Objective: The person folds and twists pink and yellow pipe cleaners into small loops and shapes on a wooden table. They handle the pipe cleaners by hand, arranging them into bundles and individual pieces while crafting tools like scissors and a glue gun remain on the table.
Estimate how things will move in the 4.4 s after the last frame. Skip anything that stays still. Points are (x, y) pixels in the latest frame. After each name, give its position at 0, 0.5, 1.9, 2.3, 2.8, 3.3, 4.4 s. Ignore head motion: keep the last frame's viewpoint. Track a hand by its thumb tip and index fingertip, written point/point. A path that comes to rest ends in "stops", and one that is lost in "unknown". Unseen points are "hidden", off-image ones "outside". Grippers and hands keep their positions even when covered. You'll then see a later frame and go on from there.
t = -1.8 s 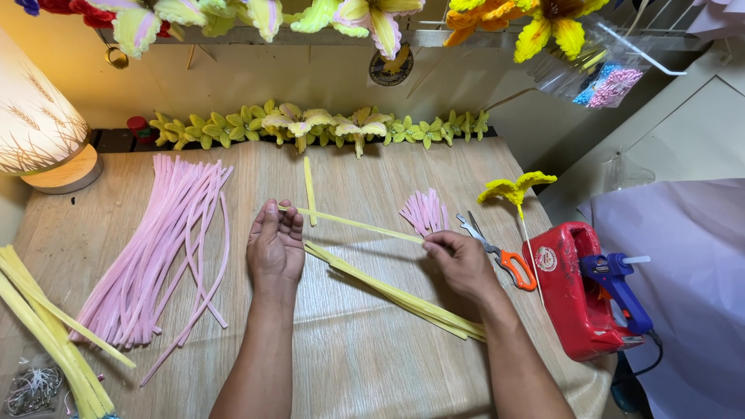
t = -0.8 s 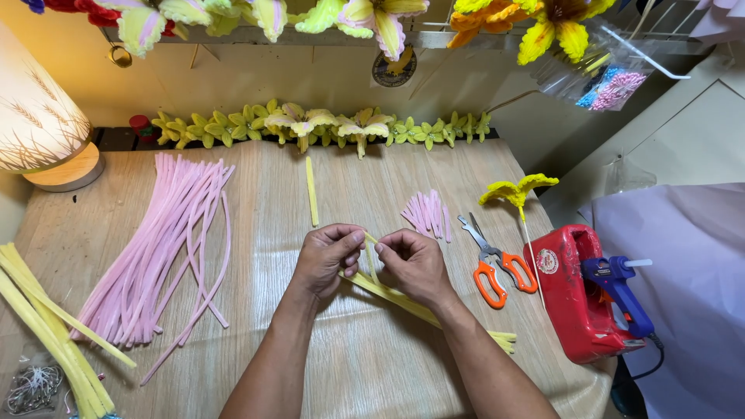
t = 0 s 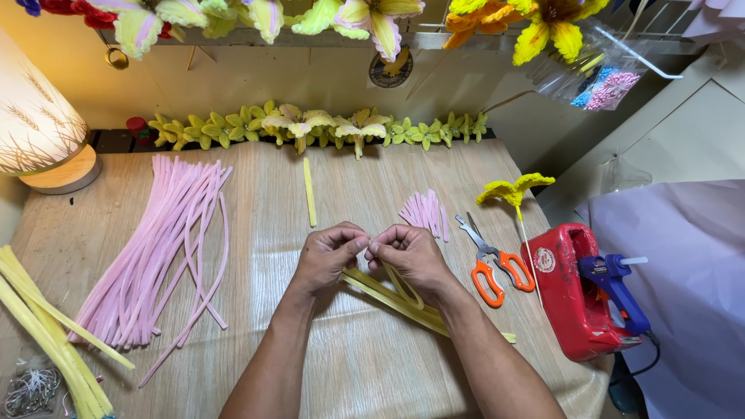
yellow pipe cleaner: (405, 290) (356, 228) (357, 228) (357, 228) (357, 230) (358, 232) (315, 185)
left hand: (369, 240)/(369, 240) (312, 214)/(311, 217) (311, 215)/(310, 218) (311, 216)/(310, 219) (312, 216)/(311, 219) (315, 214)/(314, 216) (370, 212)/(379, 229)
right hand: (365, 249)/(368, 246) (391, 243)/(391, 230) (394, 239)/(393, 231) (392, 242)/(391, 233) (395, 245)/(391, 239) (394, 251)/(395, 246) (418, 269)/(417, 269)

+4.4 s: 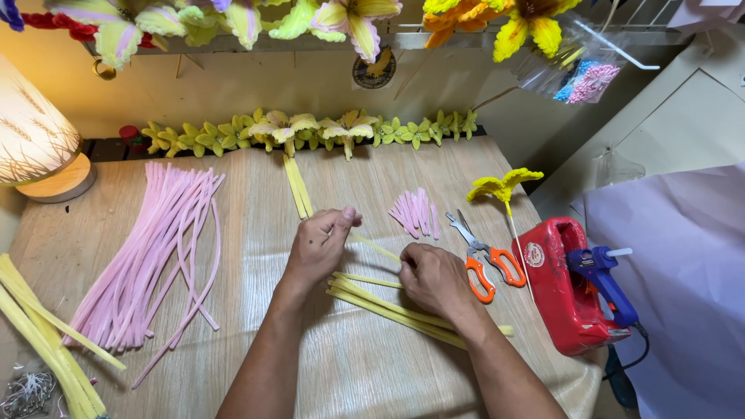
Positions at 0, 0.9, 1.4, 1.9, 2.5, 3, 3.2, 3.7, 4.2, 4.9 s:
yellow pipe cleaner: (378, 249) (408, 231) (433, 249) (380, 296) (389, 308) (394, 310) (364, 250) (351, 238) stops
left hand: (353, 211)/(364, 228) (331, 232)/(337, 232) (349, 235)/(348, 237) (361, 239)/(364, 238) (370, 245)/(372, 247) (369, 245)/(370, 247) (331, 226)/(333, 226) (306, 220)/(304, 222) stops
right hand: (405, 266)/(405, 266) (490, 247)/(483, 240) (509, 205)/(503, 202) (380, 253)/(375, 254) (369, 252)/(367, 251) (362, 257)/(366, 256) (374, 262)/(376, 261) (386, 257)/(379, 246) (385, 252)/(387, 244) (383, 256)/(383, 254)

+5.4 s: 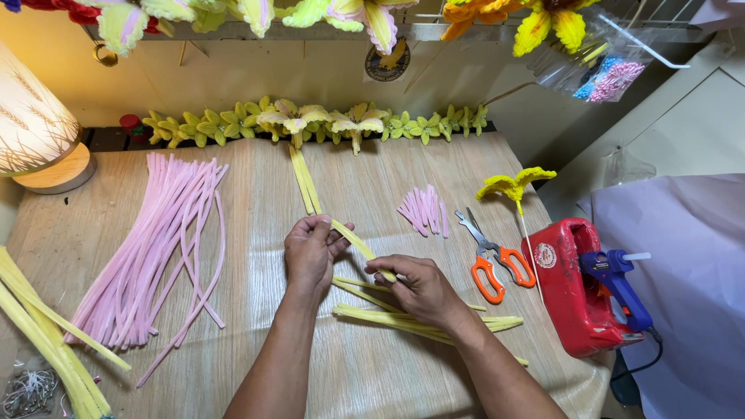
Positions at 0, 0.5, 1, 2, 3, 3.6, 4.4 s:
yellow pipe cleaner: (361, 247) (365, 247) (383, 257) (380, 251) (380, 244) (380, 245) (372, 256)
left hand: (326, 219)/(323, 219) (348, 222)/(348, 224) (378, 245)/(378, 246) (370, 235)/(371, 236) (365, 230)/(365, 228) (365, 229)/(364, 230) (374, 238)/(379, 241)
right hand: (379, 273)/(369, 264) (379, 269)/(370, 266) (381, 264)/(380, 271) (383, 269)/(384, 277) (390, 255)/(389, 252) (386, 256)/(384, 249) (386, 261)/(378, 258)

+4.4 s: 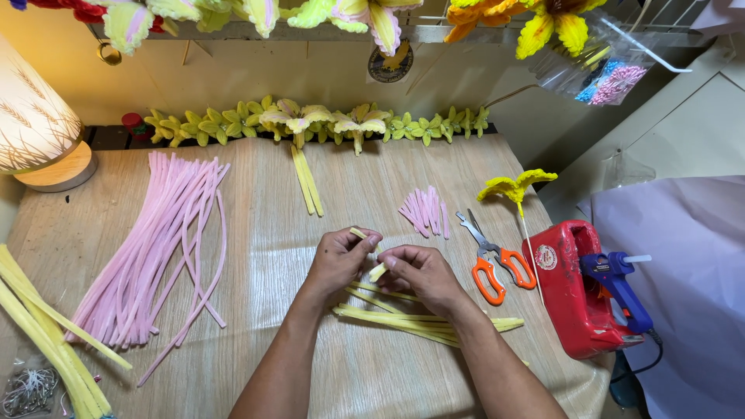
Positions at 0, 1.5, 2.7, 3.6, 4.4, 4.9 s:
yellow pipe cleaner: (372, 256) (381, 241) (398, 239) (389, 240) (381, 242) (383, 250)
left hand: (375, 238)/(380, 242) (381, 248)/(385, 245) (393, 255)/(404, 252) (389, 241)/(392, 238) (365, 227)/(372, 226) (369, 233)/(376, 232)
right hand: (387, 261)/(379, 259) (392, 255)/(390, 252) (396, 243)/(395, 241) (391, 249)/(384, 243) (395, 250)/(384, 248) (388, 261)/(383, 262)

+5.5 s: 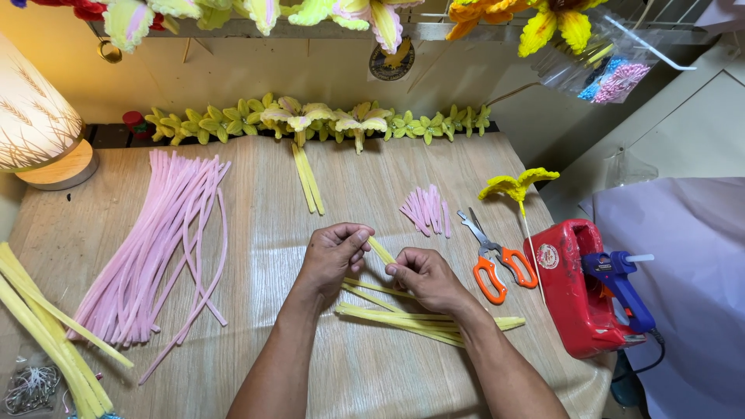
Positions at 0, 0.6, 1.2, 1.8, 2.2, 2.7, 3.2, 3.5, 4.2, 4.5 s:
yellow pipe cleaner: (304, 180) (304, 180) (299, 174) (398, 233) (380, 257) (370, 279) (367, 283) (371, 270) (376, 265) (372, 259)
yellow pipe cleaner: (382, 251) (352, 180) (345, 179) stops
left hand: (366, 231)/(372, 231) (353, 197)/(356, 192) (310, 203)/(299, 207) (363, 255)/(366, 254) (354, 230)/(358, 236) (355, 232)/(353, 241) (356, 234)/(358, 237) (365, 240)/(371, 240) (369, 247)/(382, 251) (362, 240)/(369, 238)
right hand: (388, 265)/(394, 277) (387, 259)/(385, 258) (389, 256)/(387, 257) (404, 246)/(394, 218) (382, 271)/(368, 258) (375, 296)/(360, 292) (375, 302)/(360, 298) (376, 285)/(361, 286) (376, 274)/(377, 289) (375, 272)/(372, 287)

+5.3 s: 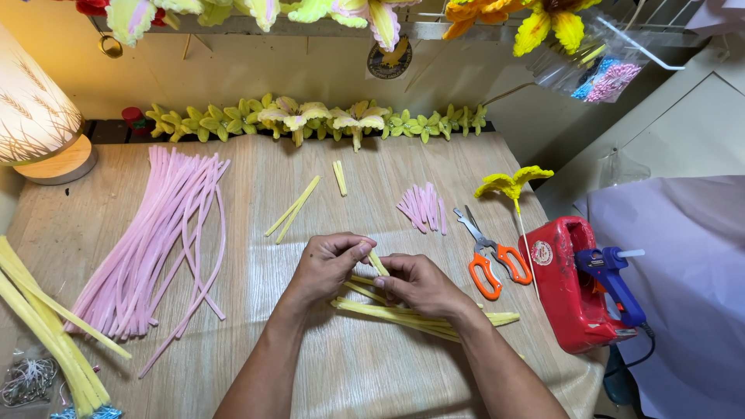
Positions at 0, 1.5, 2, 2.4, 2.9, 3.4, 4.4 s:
yellow pipe cleaner: (293, 207) (293, 207) (293, 207) (298, 191) (390, 238) (387, 260) (375, 277)
yellow pipe cleaner: (377, 262) (354, 223) (333, 167) stops
left hand: (368, 243)/(375, 240) (349, 220)/(356, 215) (332, 196)/(335, 173) (286, 203)/(285, 199) (381, 228)/(383, 231) (358, 220)/(365, 219) (353, 228)/(356, 230)
right hand: (375, 282)/(366, 267) (393, 257)/(385, 243) (403, 264)/(389, 263) (402, 262)/(389, 262) (381, 243)/(367, 237) (389, 263)/(374, 260) (377, 289)/(365, 286)

